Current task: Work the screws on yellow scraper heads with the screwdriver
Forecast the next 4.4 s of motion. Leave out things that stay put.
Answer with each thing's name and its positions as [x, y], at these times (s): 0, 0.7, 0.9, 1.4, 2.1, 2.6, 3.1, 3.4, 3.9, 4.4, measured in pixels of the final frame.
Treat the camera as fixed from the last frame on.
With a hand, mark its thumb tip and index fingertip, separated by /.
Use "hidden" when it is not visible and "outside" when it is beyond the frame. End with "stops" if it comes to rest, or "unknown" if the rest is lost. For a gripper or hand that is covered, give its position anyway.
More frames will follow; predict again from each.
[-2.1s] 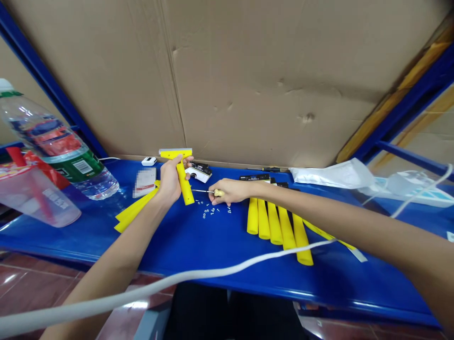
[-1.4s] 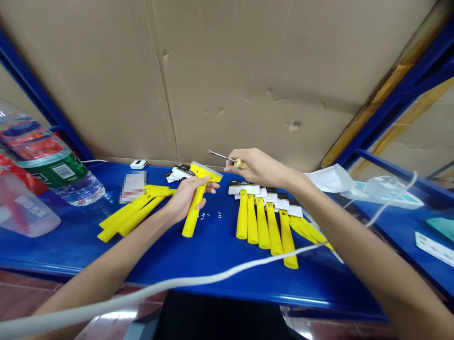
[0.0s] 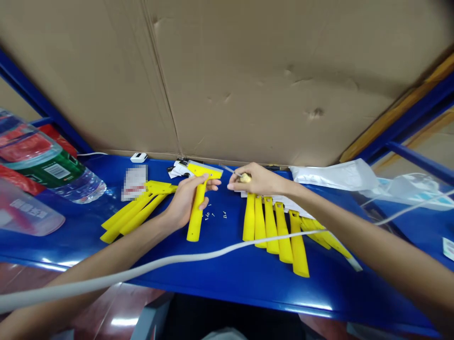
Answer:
yellow scraper with metal blade: [199, 195] [189, 187] [191, 188] [204, 208] [239, 205] [225, 207] [225, 203] [229, 185] [231, 176] [203, 174]
yellow and black screwdriver: [244, 177] [214, 205] [215, 205] [266, 150] [250, 169] [243, 167] [245, 167] [247, 160] [248, 158] [259, 149]
left hand: [211, 177]/[214, 180] [197, 169]/[201, 173] [199, 170]/[203, 175] [222, 191]/[226, 202] [258, 188]/[256, 199] [247, 189]/[247, 197] [245, 185]/[245, 196] [239, 188]/[223, 154] [232, 191]/[244, 185] [211, 154]/[204, 153]
right hand: [227, 189]/[232, 189] [211, 215]/[209, 216] [212, 215]/[212, 215] [245, 156]/[249, 159] [246, 176]/[245, 178] [232, 179]/[233, 169] [233, 175]/[234, 175] [235, 170]/[237, 168] [234, 165]/[233, 158] [240, 154]/[247, 157]

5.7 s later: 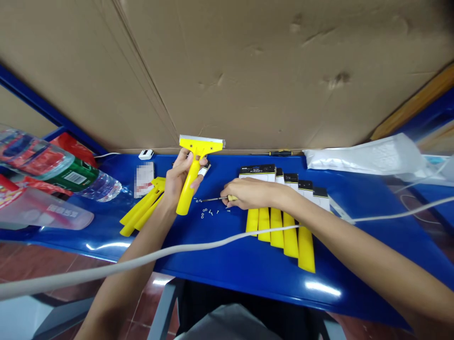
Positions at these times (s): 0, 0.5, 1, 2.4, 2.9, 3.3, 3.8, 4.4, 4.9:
yellow scraper with metal blade: [194, 171] [199, 177] [205, 181] [210, 186] [209, 185] [208, 182] [196, 174] [198, 175] [221, 195]
yellow and black screwdriver: [231, 198] [253, 144] [244, 154] [247, 155] [245, 157] [248, 150] [222, 206] [226, 199] [246, 159]
left hand: [197, 154]/[192, 149] [203, 158]/[201, 151] [211, 162]/[212, 156] [219, 168]/[218, 162] [216, 166]/[216, 161] [213, 164]/[213, 160] [198, 156]/[193, 154] [201, 158]/[198, 154] [229, 178]/[232, 169]
right hand: [236, 203]/[231, 208] [235, 148]/[233, 152] [231, 160]/[230, 162] [235, 166]/[237, 167] [235, 163]/[234, 165] [230, 160]/[236, 158] [222, 214]/[221, 217] [226, 206]/[225, 209] [234, 166]/[233, 169]

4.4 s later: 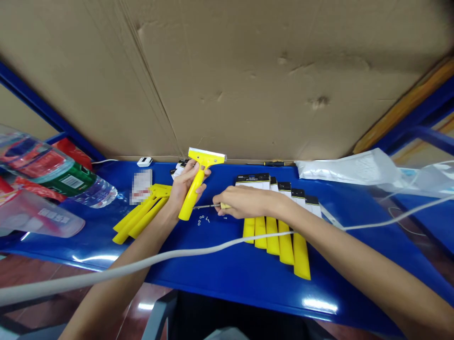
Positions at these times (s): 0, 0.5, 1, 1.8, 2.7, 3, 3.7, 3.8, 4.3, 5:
yellow scraper with metal blade: [197, 180] [219, 199] [217, 205] [219, 207] [219, 204] [219, 204] [219, 205] [220, 205] [214, 198] [204, 189]
yellow and black screwdriver: [223, 205] [243, 165] [240, 171] [238, 169] [239, 168] [241, 167] [238, 169] [239, 170] [243, 154] [263, 137]
left hand: [201, 165]/[199, 160] [227, 183]/[230, 175] [230, 185]/[230, 181] [234, 190]/[232, 185] [231, 185]/[229, 179] [232, 186]/[231, 181] [232, 185]/[231, 182] [232, 186]/[231, 183] [221, 179]/[220, 174] [208, 170]/[205, 166]
right hand: [223, 212]/[223, 215] [232, 172]/[231, 174] [228, 179]/[231, 180] [232, 180]/[233, 182] [230, 176]/[233, 178] [231, 178]/[235, 177] [232, 177]/[232, 180] [234, 177]/[232, 181] [233, 165]/[232, 158] [261, 142]/[264, 138]

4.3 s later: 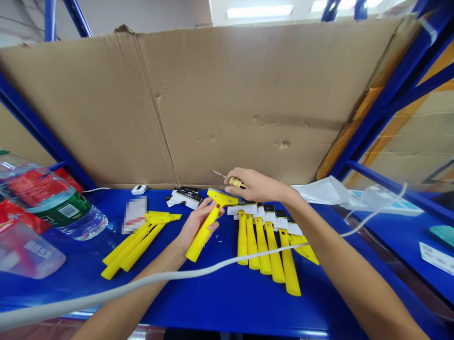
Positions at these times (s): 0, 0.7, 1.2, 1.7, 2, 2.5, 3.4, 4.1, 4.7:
yellow scraper with metal blade: [211, 220] [202, 212] [203, 213] [203, 213] [203, 214] stops
yellow and black screwdriver: [234, 181] [248, 170] [242, 178] [242, 178] [239, 180] [237, 178] [233, 180] [235, 182] [233, 180]
left hand: [217, 203]/[215, 198] [206, 195]/[203, 191] [207, 196]/[203, 193] [208, 196]/[206, 191] [209, 197]/[205, 192] [210, 197]/[207, 194] [210, 198]/[206, 195] [212, 199]/[208, 196] [208, 198]/[205, 194]
right hand: [227, 190]/[225, 185] [247, 173]/[249, 171] [240, 182]/[242, 180] [240, 182]/[243, 179] [235, 182]/[237, 171] [234, 178]/[237, 170] [234, 183]/[229, 173] [234, 185]/[230, 175] [232, 185]/[227, 168]

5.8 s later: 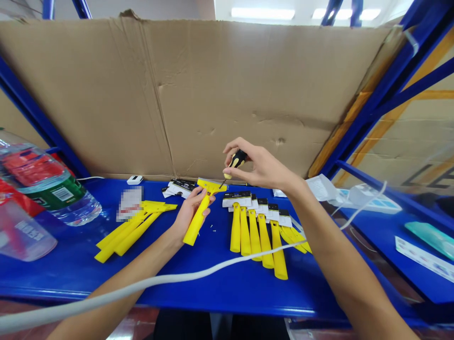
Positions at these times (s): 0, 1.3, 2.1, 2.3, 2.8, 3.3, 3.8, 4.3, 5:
yellow and black screwdriver: [231, 169] [230, 169] [232, 170] [231, 169] [232, 171] [229, 171] [229, 170] [228, 171] [230, 159]
right hand: [227, 174]/[226, 157] [227, 173]/[226, 160] [228, 173]/[228, 159] [228, 173]/[227, 159] [228, 177]/[225, 160] [229, 177]/[224, 166] [228, 176]/[229, 165] [227, 177]/[229, 168] [227, 165]/[234, 153]

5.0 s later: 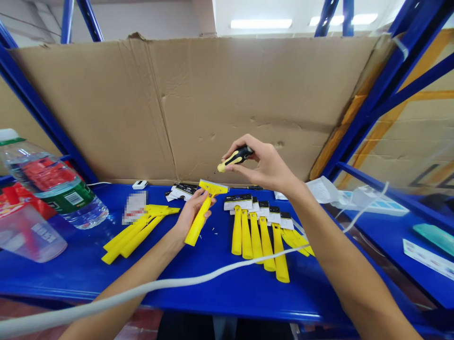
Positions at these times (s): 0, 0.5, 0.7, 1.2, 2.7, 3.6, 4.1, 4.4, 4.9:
yellow and black screwdriver: [228, 162] [223, 169] [223, 169] [223, 172] [227, 173] stops
right hand: [225, 168]/[232, 157] [223, 176]/[225, 166] [222, 177]/[224, 167] [222, 178]/[223, 168] [226, 179]/[225, 168] [226, 175]/[227, 165] [224, 174]/[228, 165] [225, 177]/[226, 167] [226, 176]/[227, 162]

